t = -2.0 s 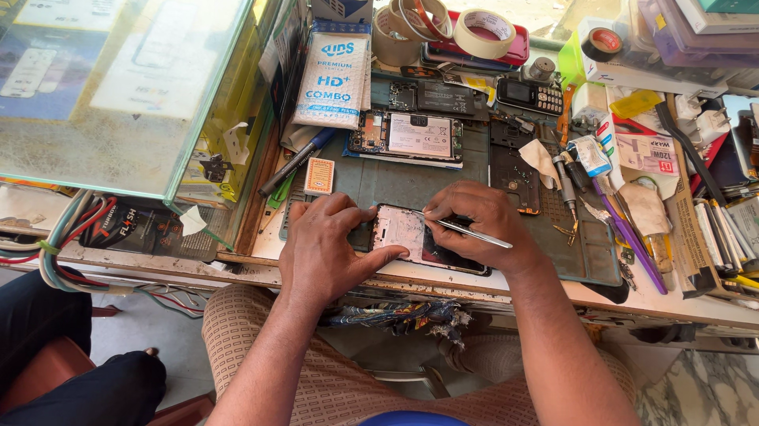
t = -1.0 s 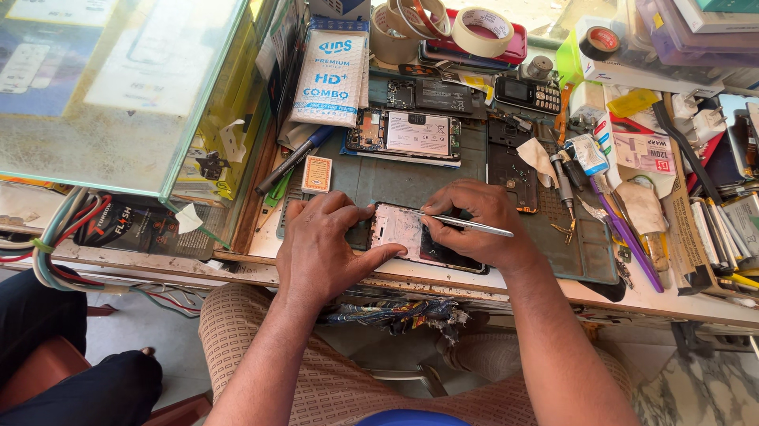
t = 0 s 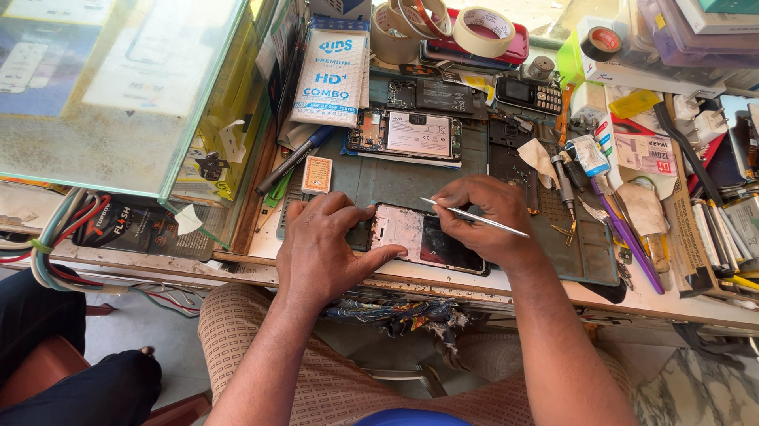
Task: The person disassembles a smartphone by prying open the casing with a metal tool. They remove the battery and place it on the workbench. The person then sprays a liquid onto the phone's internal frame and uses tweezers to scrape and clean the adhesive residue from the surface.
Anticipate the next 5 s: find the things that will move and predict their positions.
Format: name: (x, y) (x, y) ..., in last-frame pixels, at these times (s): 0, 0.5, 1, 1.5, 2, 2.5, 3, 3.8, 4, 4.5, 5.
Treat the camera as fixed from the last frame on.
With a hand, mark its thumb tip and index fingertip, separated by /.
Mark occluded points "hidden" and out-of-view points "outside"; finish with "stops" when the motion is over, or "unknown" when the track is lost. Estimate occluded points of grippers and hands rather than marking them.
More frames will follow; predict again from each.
metal tweezers: (474, 217) (476, 224) (467, 220) (465, 217) (482, 212) (519, 216) (535, 228) (496, 307) (548, 260) (543, 232) (536, 230)
left hand: (402, 253)/(367, 214) (414, 227)/(410, 216) (368, 228)/(370, 200) (387, 243)/(369, 212) (387, 243)/(368, 212) (403, 270)/(370, 199) (409, 268)/(377, 200) (417, 306)/(414, 298) (369, 261)/(381, 248) (404, 272)/(376, 196) (408, 268)/(378, 198)
right hand: (436, 210)/(448, 204) (432, 223)/(444, 218) (432, 219)/(434, 209) (429, 218)/(432, 209) (443, 204)/(453, 202) (478, 220)/(479, 208) (495, 229)/(497, 217) (459, 314)/(462, 299) (501, 258)/(505, 245) (509, 230)/(510, 222) (501, 229)/(503, 219)

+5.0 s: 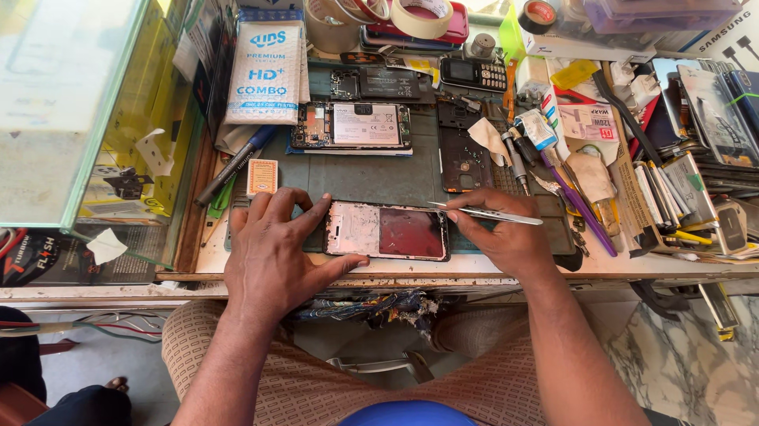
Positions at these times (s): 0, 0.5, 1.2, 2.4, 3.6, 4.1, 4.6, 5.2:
metal tweezers: (486, 213) (467, 210) (472, 205) (450, 203) (466, 197) (484, 201) (468, 195) (469, 200)
right hand: (453, 216)/(454, 206) (434, 213)/(434, 203) (436, 212)/(438, 203) (415, 210)/(416, 201) (429, 209)/(431, 200) (447, 213)/(448, 203) (437, 214)/(431, 202) (436, 211)/(432, 203)

